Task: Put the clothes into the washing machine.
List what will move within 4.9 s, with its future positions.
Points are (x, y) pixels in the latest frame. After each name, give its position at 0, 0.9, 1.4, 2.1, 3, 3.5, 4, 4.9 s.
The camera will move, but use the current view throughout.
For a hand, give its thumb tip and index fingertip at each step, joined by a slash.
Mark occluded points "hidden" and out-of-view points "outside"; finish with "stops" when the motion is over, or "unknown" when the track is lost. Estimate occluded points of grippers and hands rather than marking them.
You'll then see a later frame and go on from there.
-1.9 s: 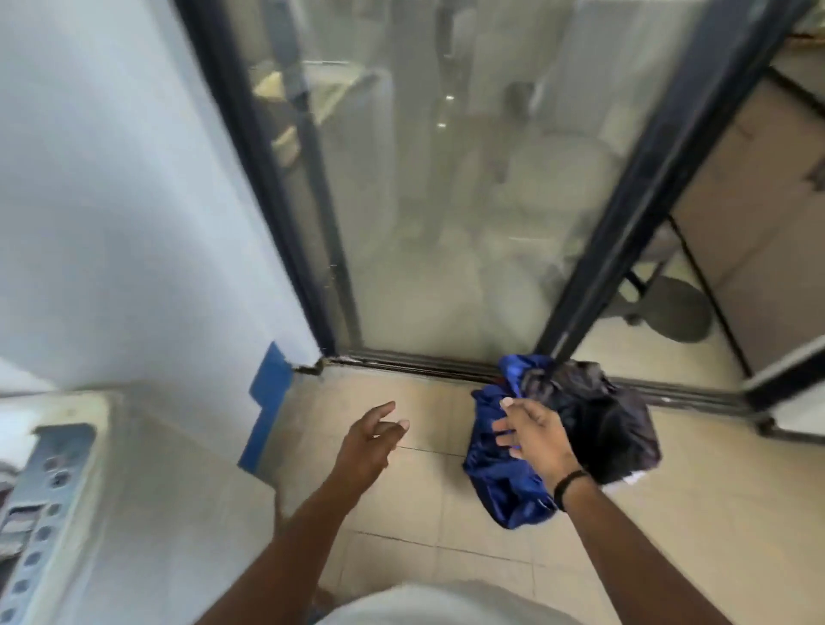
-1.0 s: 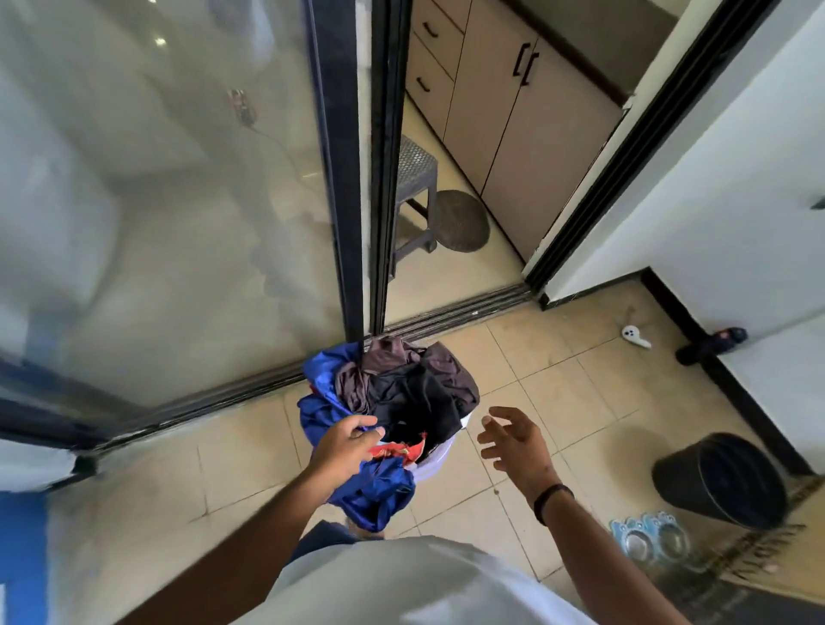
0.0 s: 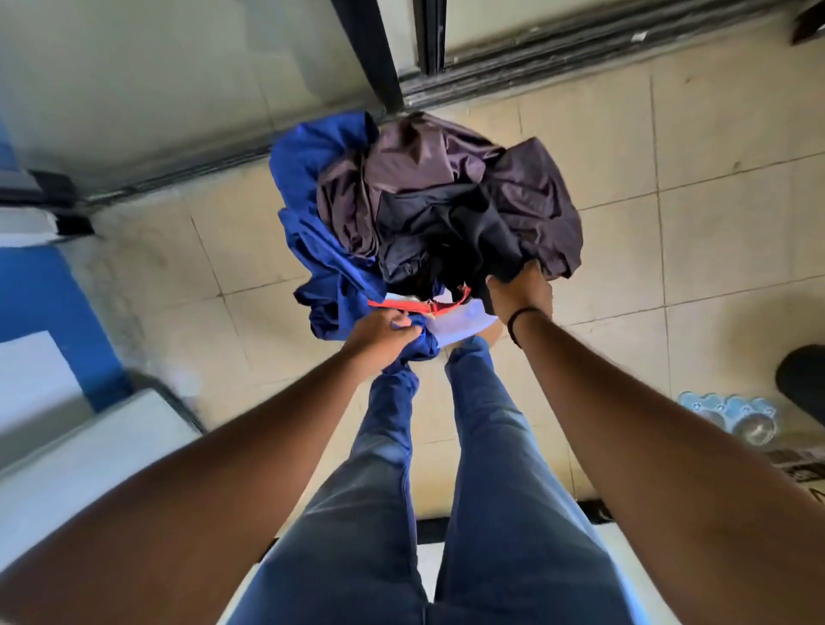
black garment: (449, 241) (431, 312) (436, 304) (435, 316) (383, 357) (484, 513) (381, 537) (380, 502)
left hand: (415, 331)/(407, 341) (447, 354)/(432, 371) (380, 322)/(382, 343) (394, 322)/(380, 306) (378, 366)/(388, 370) outside/(442, 404) outside/(372, 403) outside/(155, 512)
right hand: (494, 278)/(519, 272) (461, 298)/(467, 322) (412, 365)/(416, 360) (417, 358)/(424, 343) (334, 464)/(356, 352) (439, 374)/(396, 380) unknown

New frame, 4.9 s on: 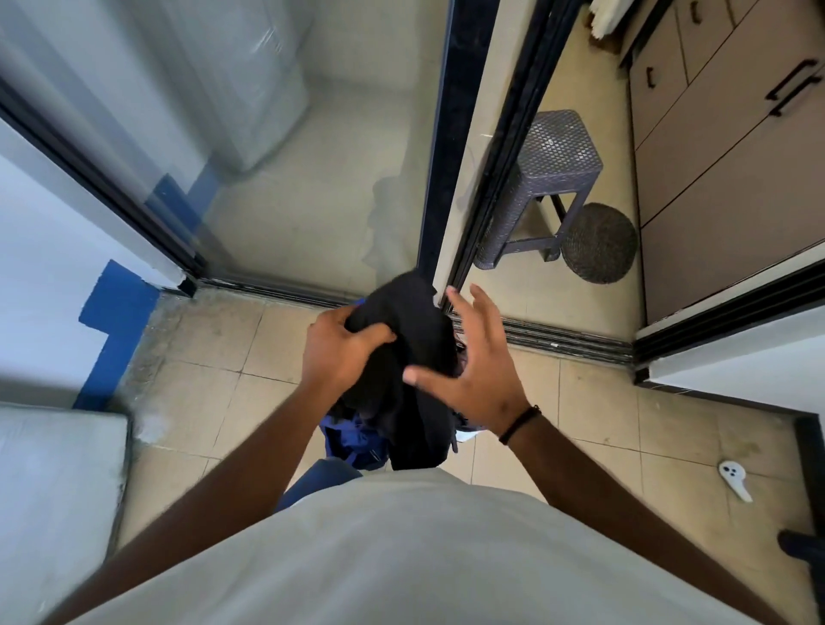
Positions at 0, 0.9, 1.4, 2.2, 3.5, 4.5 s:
black garment: (406, 361) (436, 378) (405, 345) (361, 350) outside outside
left hand: (390, 330)/(381, 320) (424, 378)/(423, 296) (371, 304)/(399, 323) (357, 313)/(354, 330) outside outside
right hand: (408, 369)/(445, 289) (455, 319)/(431, 340) (406, 396)/(460, 299) (383, 374)/(355, 320) outside outside

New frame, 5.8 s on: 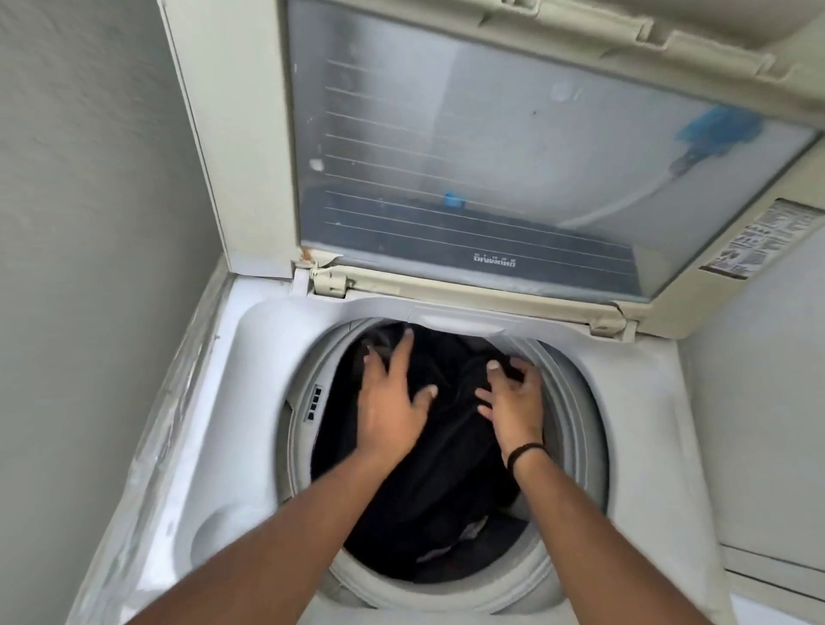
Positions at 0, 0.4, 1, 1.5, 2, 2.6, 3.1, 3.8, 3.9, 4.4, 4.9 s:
black garment: (432, 457) (410, 453) (441, 516) (441, 516) hidden hidden hidden hidden hidden hidden hidden
left hand: (429, 388)/(405, 331) (397, 448)/(398, 424) (458, 434)/(451, 414) outside outside unknown
right hand: (491, 364)/(505, 363) (420, 452)/(440, 437) (618, 535)/(609, 534) outside unknown

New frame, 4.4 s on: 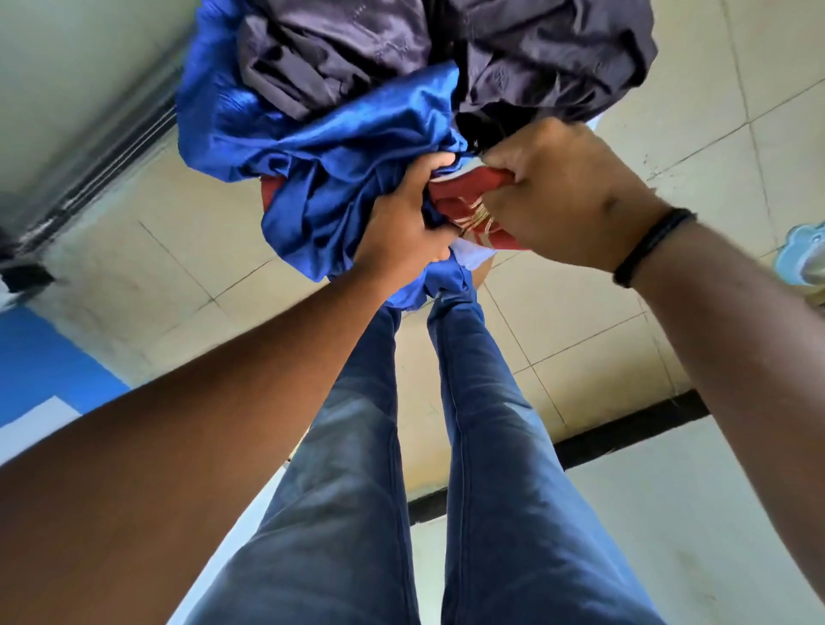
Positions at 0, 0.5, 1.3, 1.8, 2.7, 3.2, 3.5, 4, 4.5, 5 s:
red leaf-patterned cushion cover: (474, 206) (518, 220) (457, 230) (459, 183) hidden hidden hidden hidden hidden hidden
blue satin cloth: (338, 161) (323, 180) (293, 208) hidden hidden hidden hidden hidden hidden hidden
left hand: (458, 223)/(453, 162) (391, 218)/(395, 186) (404, 196)/(410, 192) (378, 220)/(336, 270) unknown
right hand: (499, 185)/(521, 193) (435, 241)/(433, 213) (473, 166)/(463, 168) (572, 80)/(573, 74) unknown

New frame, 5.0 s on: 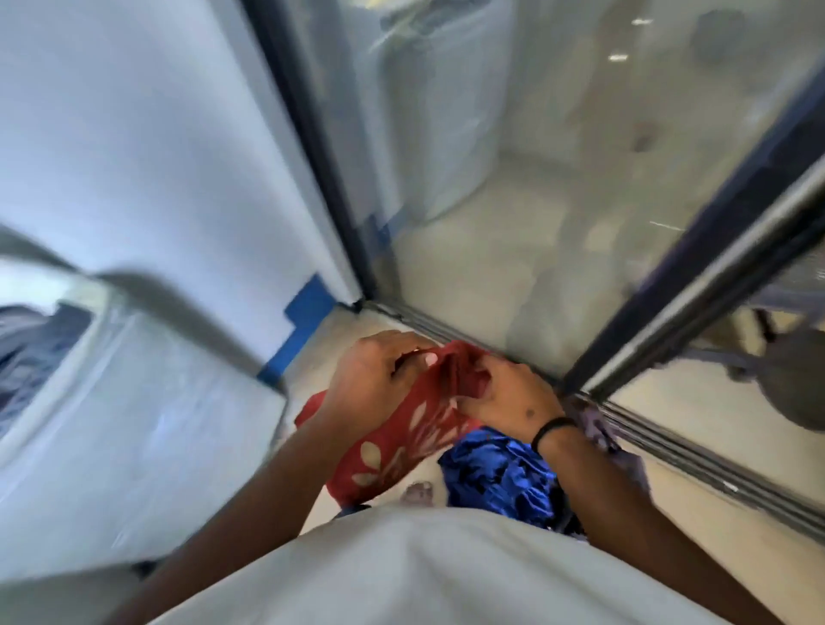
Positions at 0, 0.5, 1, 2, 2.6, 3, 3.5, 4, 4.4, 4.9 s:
red leaf-patterned cushion cover: (406, 425) (268, 501) (28, 506) outside outside outside outside outside outside outside
left hand: (429, 352)/(438, 351) (225, 475)/(222, 466) outside outside outside outside outside outside outside (12, 461)/(14, 474)
right hand: (449, 396)/(470, 381) (330, 313)/(314, 316) (94, 290)/(74, 315) outside outside/(5, 364) outside outside outside outside/(6, 401) (43, 419)/(62, 412)

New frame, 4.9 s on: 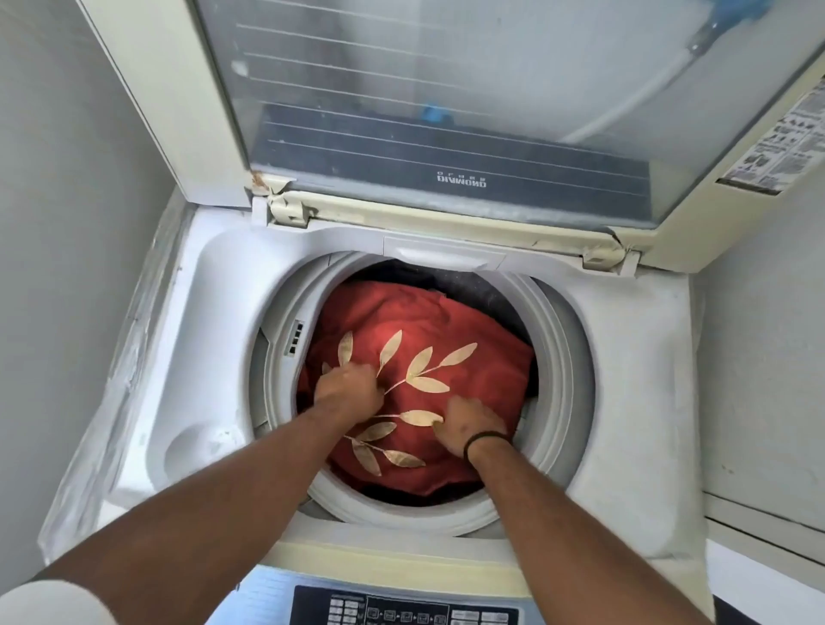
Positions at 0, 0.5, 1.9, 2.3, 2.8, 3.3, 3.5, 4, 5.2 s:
red leaf-patterned cushion cover: (415, 384) (388, 396) (388, 396) hidden hidden hidden hidden hidden hidden
left hand: (379, 391)/(365, 382) (397, 391)/(389, 369) outside outside outside outside outside outside outside
right hand: (435, 422)/(447, 417) (434, 397)/(442, 380) outside outside outside outside outside outside outside

